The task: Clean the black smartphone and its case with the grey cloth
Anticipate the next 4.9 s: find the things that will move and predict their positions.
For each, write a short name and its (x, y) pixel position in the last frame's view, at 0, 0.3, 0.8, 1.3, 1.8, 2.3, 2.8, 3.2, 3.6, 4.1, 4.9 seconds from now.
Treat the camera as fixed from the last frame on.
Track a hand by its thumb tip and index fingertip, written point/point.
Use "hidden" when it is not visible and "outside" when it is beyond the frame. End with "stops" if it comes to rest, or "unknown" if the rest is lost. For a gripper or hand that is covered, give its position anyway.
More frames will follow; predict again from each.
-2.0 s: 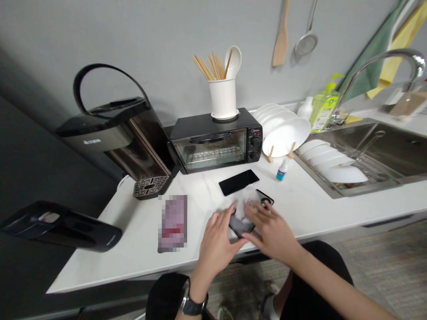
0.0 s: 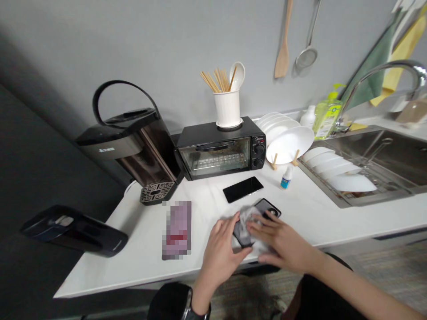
grey cleaning cloth: (250, 222) (253, 221) (260, 207) (254, 215) (243, 234) (264, 211) (247, 220) (241, 229) (244, 222) (261, 202) (263, 199)
right hand: (260, 255)/(247, 225) (261, 252)/(251, 223) (260, 234)/(254, 215) (255, 243)/(248, 222) (253, 261)/(245, 230) (259, 232)/(255, 216) (248, 237)/(244, 218) (245, 239)/(240, 221) (244, 240)/(242, 220) (252, 228)/(247, 216) (258, 222)/(254, 207)

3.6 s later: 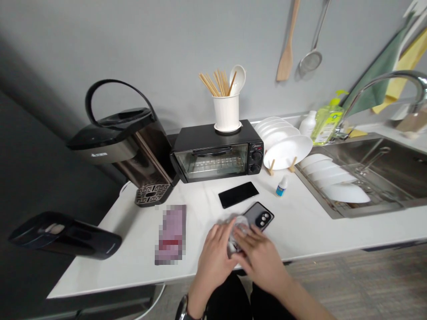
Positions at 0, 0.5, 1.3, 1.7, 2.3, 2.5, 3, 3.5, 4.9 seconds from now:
grey cleaning cloth: (238, 230) (255, 210) (258, 208) (244, 226) (237, 235) (245, 218) (252, 216) (244, 230) (290, 234)
left hand: (239, 252)/(235, 219) (241, 250)/(235, 217) (241, 249)/(236, 216) (242, 249)/(234, 217) (240, 249)/(236, 218) (240, 248)/(235, 217) (244, 248)/(234, 216) (239, 247)/(236, 216) (236, 232)/(237, 230)
right hand: (237, 249)/(236, 227) (245, 237)/(241, 223) (252, 231)/(249, 215) (249, 247)/(243, 223) (240, 256)/(234, 231) (241, 241)/(239, 222) (249, 246)/(244, 224) (258, 241)/(249, 237) (301, 226)/(295, 237)

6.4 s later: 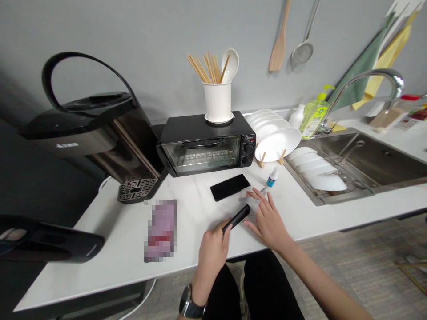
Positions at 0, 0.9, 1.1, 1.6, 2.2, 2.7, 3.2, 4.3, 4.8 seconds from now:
black smartphone in grey-backed case: (242, 215) (252, 207) (243, 213) (254, 206) (246, 209) (236, 220) (241, 216) (233, 221) (251, 204)
grey cleaning cloth: (254, 199) (235, 219) (240, 214) (237, 218) (226, 226) (248, 205) (250, 208) (244, 207) (231, 221)
left hand: (230, 225)/(235, 220) (226, 234)/(232, 230) (226, 233)/(234, 227) (223, 237)/(231, 238) (227, 234)/(233, 233) (227, 229)/(234, 223) (228, 230)/(237, 219) (228, 227)/(233, 225) (225, 237)/(230, 240)
right hand: (242, 222)/(243, 199) (210, 273)/(214, 233) (233, 238)/(233, 214) (216, 264)/(215, 230) (212, 263)/(216, 225) (226, 235)/(234, 210) (242, 214)/(246, 206) (235, 226)/(235, 207) (222, 259)/(213, 234)

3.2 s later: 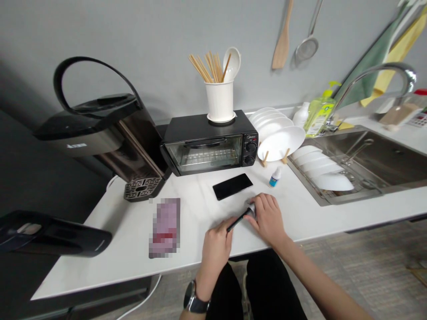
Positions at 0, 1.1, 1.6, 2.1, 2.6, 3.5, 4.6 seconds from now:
black smartphone in grey-backed case: (243, 215) (235, 220) (253, 204) (258, 198) (240, 215) (254, 204) (251, 205)
grey cleaning cloth: (252, 207) (246, 207) (233, 220) (238, 216) (250, 203) (234, 223) (229, 218)
left hand: (230, 228)/(239, 218) (230, 226)/(235, 224) (227, 236)/(232, 239) (227, 230)/(235, 226) (231, 226)/(237, 220) (225, 232)/(233, 230) (228, 230)/(234, 228)
right hand: (244, 213)/(249, 205) (237, 225)/(237, 206) (224, 257)/(216, 233) (224, 242)/(227, 214) (238, 220)/(242, 205) (226, 261)/(224, 222) (214, 262)/(213, 226)

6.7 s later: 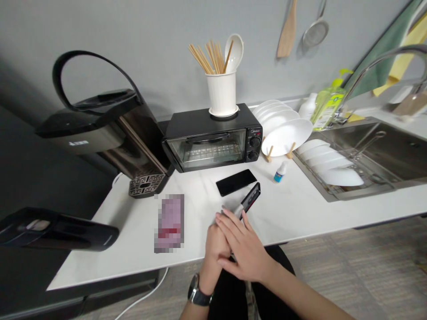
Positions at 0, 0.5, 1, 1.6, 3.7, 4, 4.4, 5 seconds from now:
black smartphone in grey-backed case: hidden (241, 217) (256, 201) (262, 194) (259, 200) (263, 199) (237, 221) (241, 214)
grey cleaning cloth: (234, 212) (260, 204) (248, 200) (232, 220) (234, 223) (235, 231) (247, 214) (253, 210)
right hand: (220, 254)/(217, 218) (259, 191)/(249, 177) (223, 219)/(222, 213) (233, 214)/(229, 210) (229, 228)/(215, 215) (231, 211)/(229, 212) (247, 196)/(239, 195) (233, 185)/(233, 183)

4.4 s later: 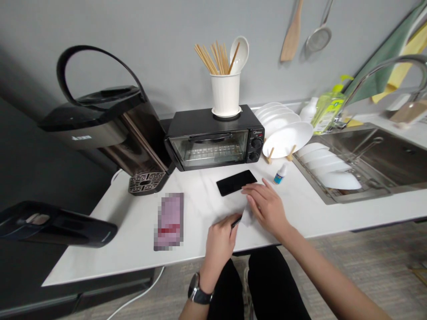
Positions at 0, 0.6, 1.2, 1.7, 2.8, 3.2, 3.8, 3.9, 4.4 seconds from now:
black smartphone in grey-backed case: (237, 220) (241, 214) (245, 214) (265, 194) (240, 221) (239, 218) (236, 213) (239, 206) (243, 193)
grey cleaning cloth: (248, 213) (253, 210) (259, 206) (251, 197) (268, 189) (259, 201) (247, 212) (248, 206) (256, 190)
left hand: (235, 223)/(242, 214) (236, 220)/(240, 216) (236, 223)/(244, 214) (232, 224)/(237, 222) (232, 226)/(242, 217) unknown
right hand: (247, 196)/(240, 195) (234, 184)/(234, 183) (234, 188)/(234, 177) (208, 224)/(202, 200) (229, 202)/(225, 186) (213, 219)/(205, 200) (256, 211)/(245, 203) (254, 206)/(245, 199) (259, 192)/(252, 196)

